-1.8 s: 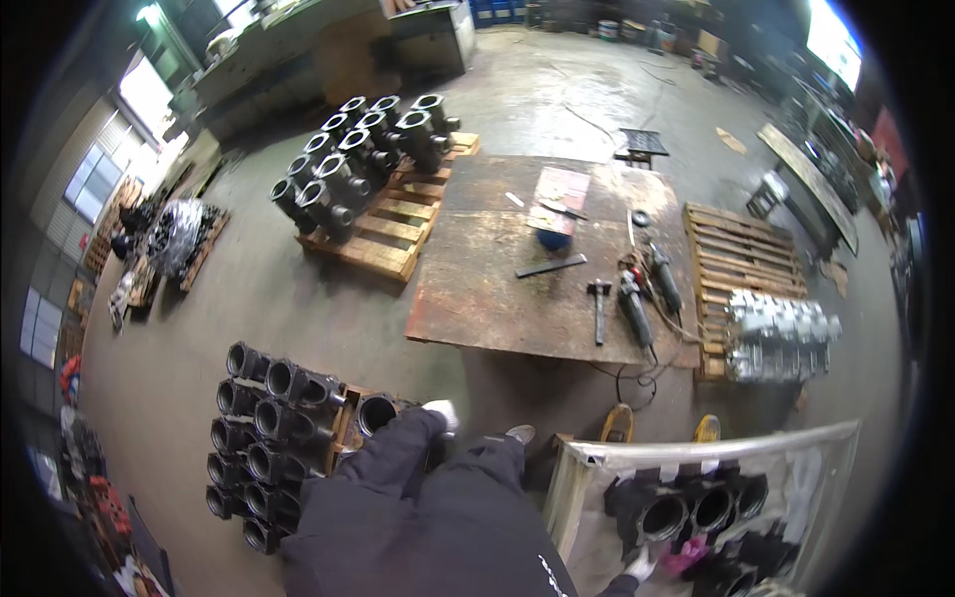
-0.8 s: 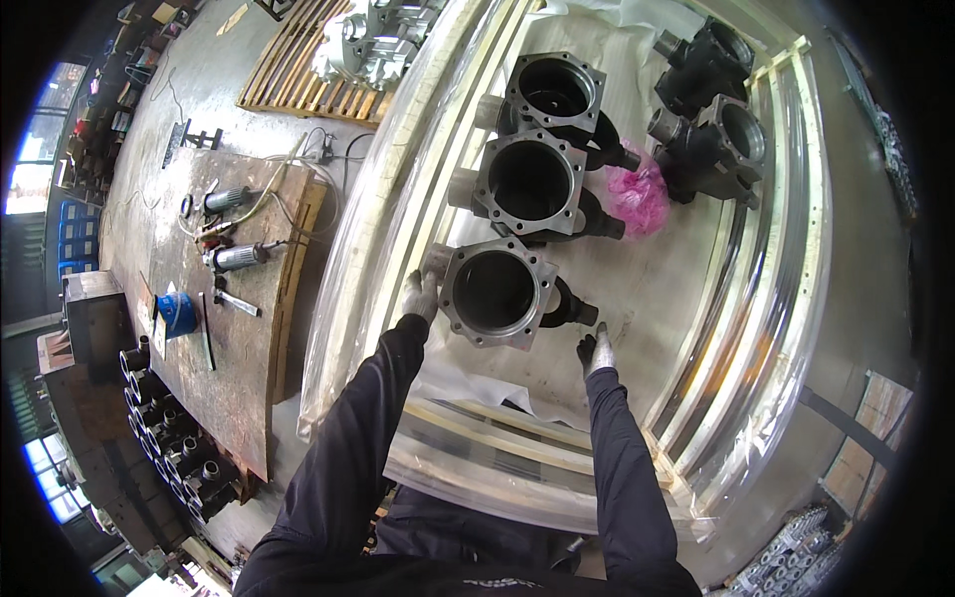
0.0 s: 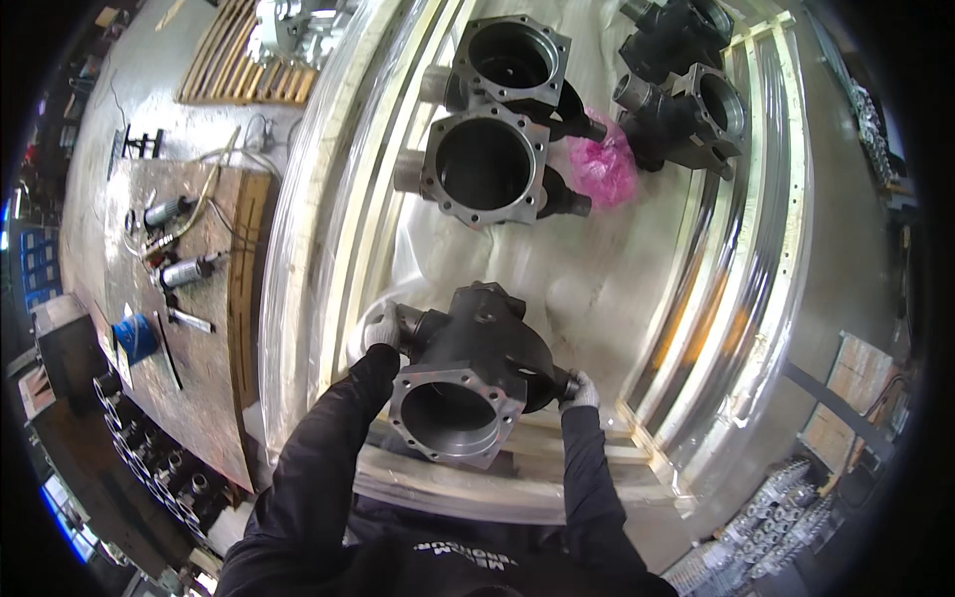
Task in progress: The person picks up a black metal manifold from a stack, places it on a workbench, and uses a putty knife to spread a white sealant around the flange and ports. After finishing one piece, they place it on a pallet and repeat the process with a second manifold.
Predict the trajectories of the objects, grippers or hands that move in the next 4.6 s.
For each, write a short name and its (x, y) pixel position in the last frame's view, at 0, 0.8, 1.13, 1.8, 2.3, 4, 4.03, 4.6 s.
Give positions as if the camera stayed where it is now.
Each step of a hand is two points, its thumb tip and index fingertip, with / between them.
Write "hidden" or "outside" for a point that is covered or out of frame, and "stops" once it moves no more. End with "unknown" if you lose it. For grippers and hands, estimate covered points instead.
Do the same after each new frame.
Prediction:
black metal manifold: (470, 369) outside (173, 575) (144, 467) (141, 447) (109, 454) (108, 455) (114, 482)
putty knife: (116, 348) (116, 348) (116, 348) (116, 348) (116, 348) (124, 364) (128, 369) (159, 385)
left hand: (392, 302)/(390, 317) (225, 486)/(251, 464) (170, 468)/(183, 459) (163, 450)/(170, 450) (171, 442)/(179, 441) (139, 483)/(134, 475) (139, 484)/(133, 475) (144, 483)/(144, 482)
right hand: (576, 371)/(573, 370) (672, 546)/(657, 526) (247, 572)/(250, 556) (205, 392)/(208, 388) (190, 399)/(198, 400) (136, 363)/(138, 351) (141, 369)/(143, 358) (170, 386)/(183, 373)

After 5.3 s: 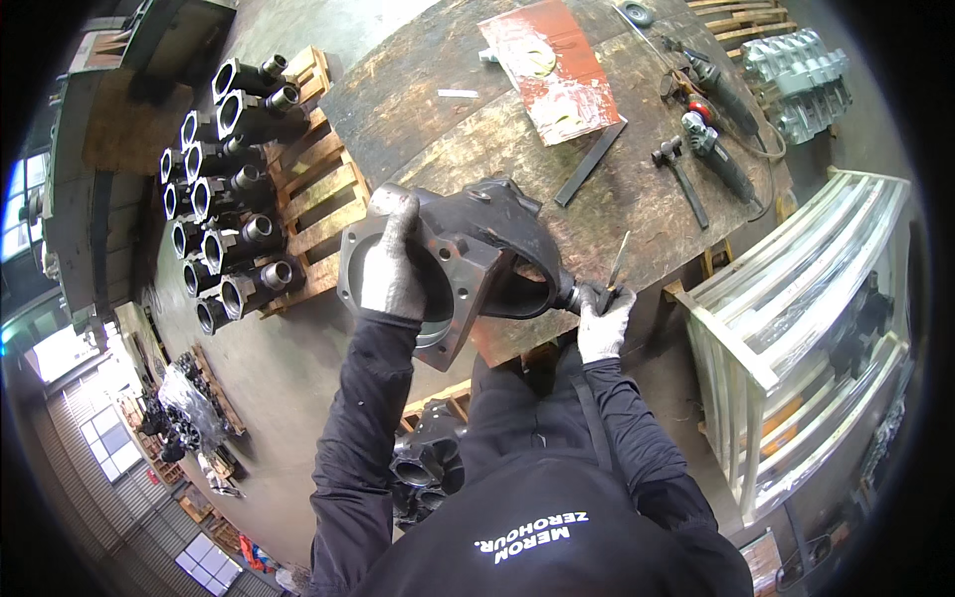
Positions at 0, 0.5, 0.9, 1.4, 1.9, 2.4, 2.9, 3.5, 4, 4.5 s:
black metal manifold: (460, 261) (479, 261) (441, 277) (439, 273) (428, 277) stops
putty knife: (615, 275) (603, 308) (574, 315) (599, 154) (580, 157) (549, 193) (508, 257) (505, 255) (496, 260) (485, 279)
left hand: (404, 206)/(422, 208) (419, 216)/(415, 217) (332, 279)/(348, 270) (341, 288)/(353, 285) (333, 295)/(344, 294) (329, 299)/(338, 299) (321, 300)/(331, 298) (323, 299)/(336, 296) stops
right hand: (584, 291)/(609, 287) (572, 318)/(595, 317) (558, 327)/(573, 321) (600, 175)/(605, 153) (582, 175)/(582, 158) (559, 191)/(547, 191) (519, 274)/(511, 262) (513, 272)/(509, 257) (504, 280)/(496, 260) (495, 299)/(486, 278)

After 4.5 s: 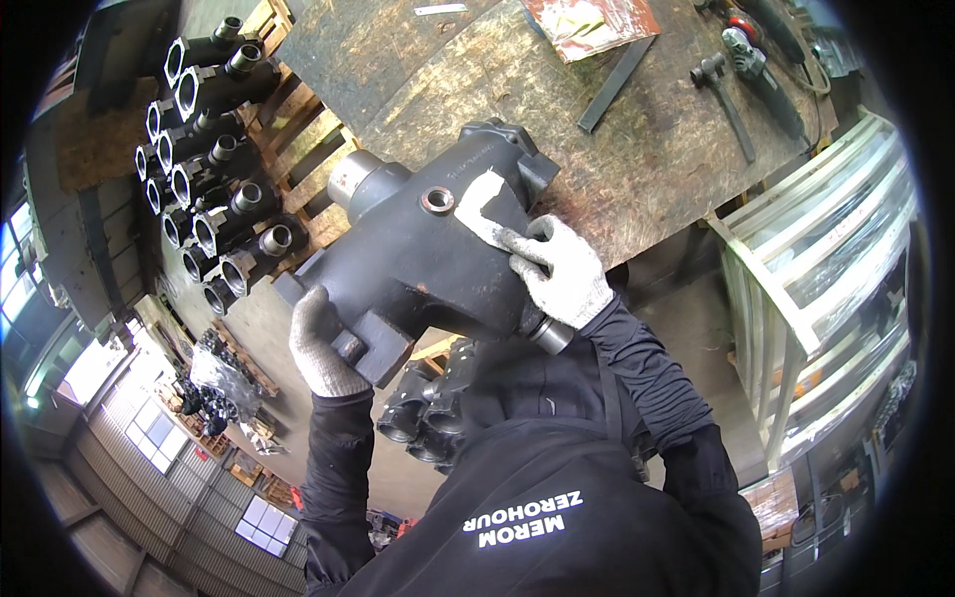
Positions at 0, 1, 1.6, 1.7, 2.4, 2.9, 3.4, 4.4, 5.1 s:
putty knife: (503, 237) (508, 249) (524, 187) (525, 187) (517, 194) (516, 204) (523, 195) (507, 232) (526, 209)
right hand: (518, 261)/(504, 236) (530, 271)/(515, 245) (544, 205)/(533, 184) (540, 207)/(529, 188) (532, 213)/(517, 192) (528, 228)/(512, 206) (533, 216)/(521, 194) (527, 251)/(508, 229) (534, 230)/(524, 209)

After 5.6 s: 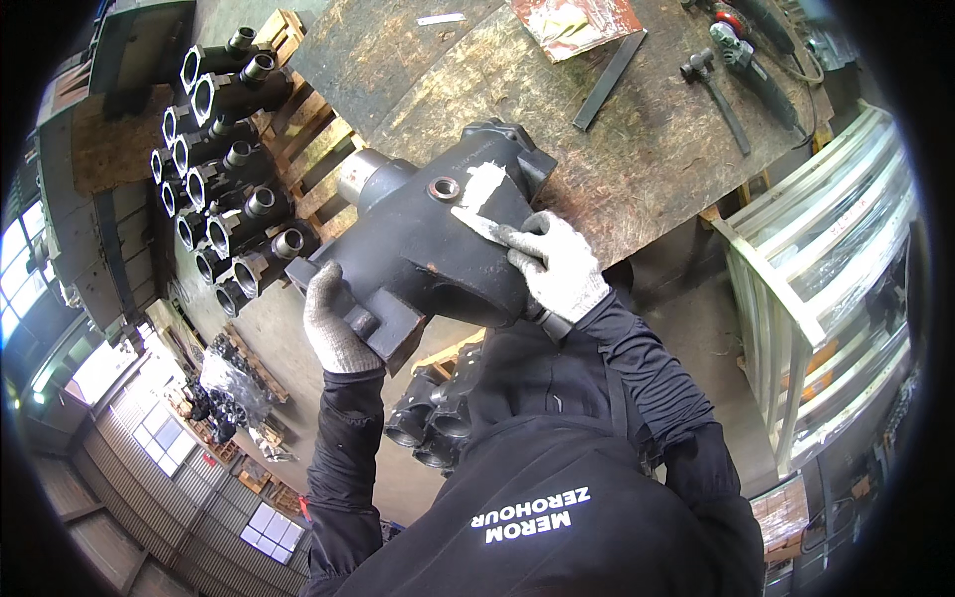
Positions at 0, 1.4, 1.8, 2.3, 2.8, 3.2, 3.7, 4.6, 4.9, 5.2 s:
putty knife: (498, 233) (603, 84) (602, 90) (618, 107) (613, 91) (559, 174) (514, 225) (503, 236) (484, 259) (519, 228)
right hand: (513, 254)/(499, 234) (603, 106)/(604, 76) (610, 106)/(606, 93) (626, 114)/(622, 105) (620, 98)/(619, 87) (573, 183)/(563, 169) (529, 243)/(520, 221) (514, 263)/(500, 233) (499, 284)/(478, 247) (527, 258)/(511, 224)

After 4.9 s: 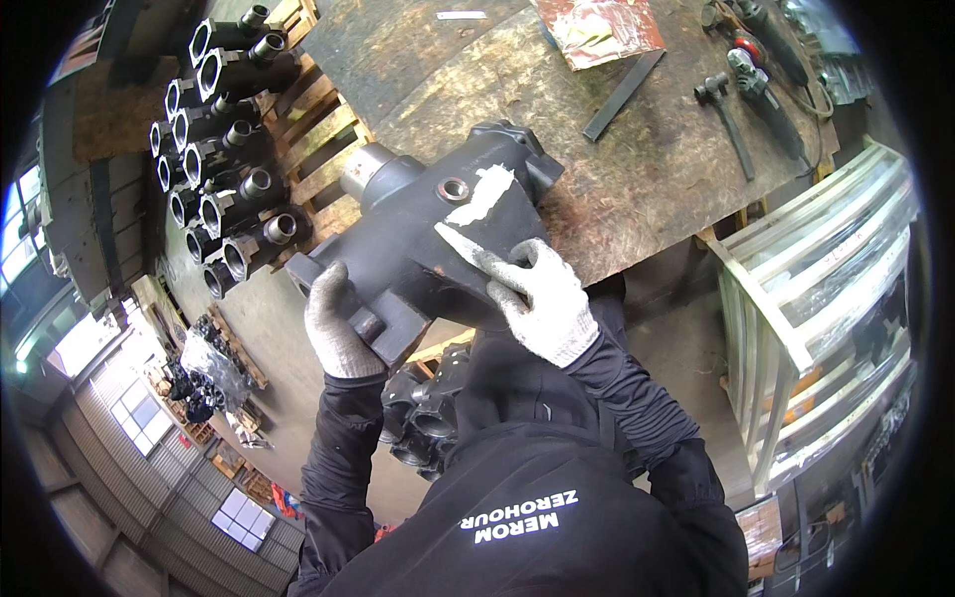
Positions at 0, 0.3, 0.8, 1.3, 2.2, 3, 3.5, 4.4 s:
black metal manifold: (427, 242) (427, 243) (429, 245) (429, 248) (425, 253) (440, 259) (442, 252) (446, 241)
putty knife: (486, 261) (524, 233) (538, 244) (530, 235) (491, 290) (608, 235) (607, 224) (603, 192)
left hand: (334, 267)/(350, 257) (334, 269)/(348, 262) (334, 274)/(345, 267) (337, 276)/(352, 264) (329, 274)/(347, 264) (384, 323)/(381, 305) (375, 307)/(373, 283) (387, 302)/(385, 274)
right hand: (500, 288)/(482, 249) (529, 263)/(517, 228) (547, 269)/(535, 241) (541, 265)/(527, 236) (512, 314)/(495, 282) (598, 252)/(606, 240) (583, 254)/(595, 237) (583, 221)/(593, 216)

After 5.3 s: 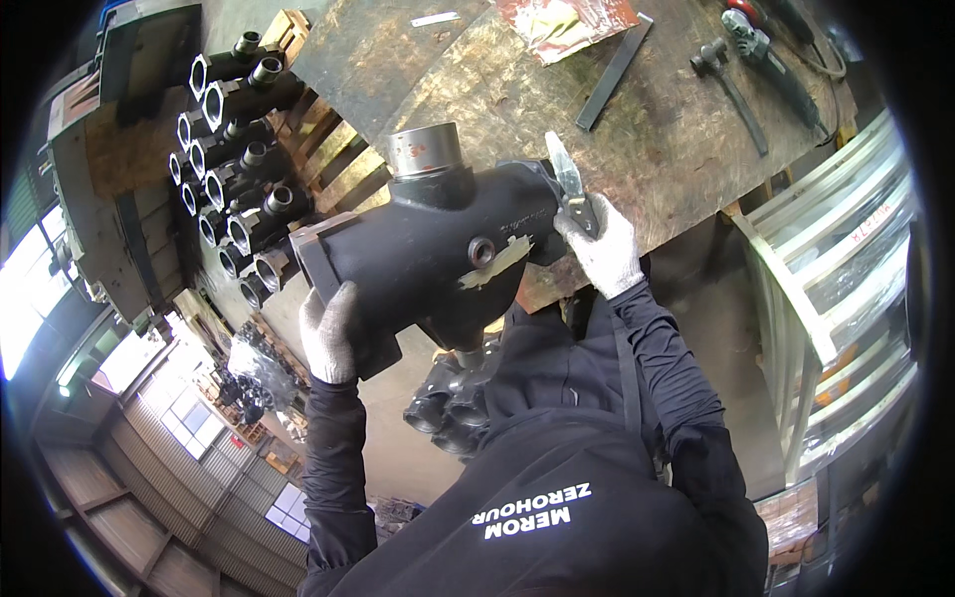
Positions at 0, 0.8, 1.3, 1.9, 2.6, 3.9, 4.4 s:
black metal manifold: (431, 251) (464, 266) (487, 269) (472, 306) (521, 229) (485, 217) (440, 242)
putty knife: (571, 190) (645, 171) (550, 129) (443, 148) (662, 51) (691, 200) (638, 225)
left hand: (344, 288)/(348, 276) (513, 276)/(491, 243) (595, 281)/(550, 267) (484, 373)/(399, 351) (509, 252)/(440, 194) (604, 248)/(549, 223) (425, 251)/(434, 240)
right hand: (560, 221)/(574, 208) (620, 206)/(634, 192) (531, 203)/(552, 150) (504, 208)/(456, 144) (641, 160)/(640, 84) (648, 211)/(662, 223) (594, 233)/(599, 242)

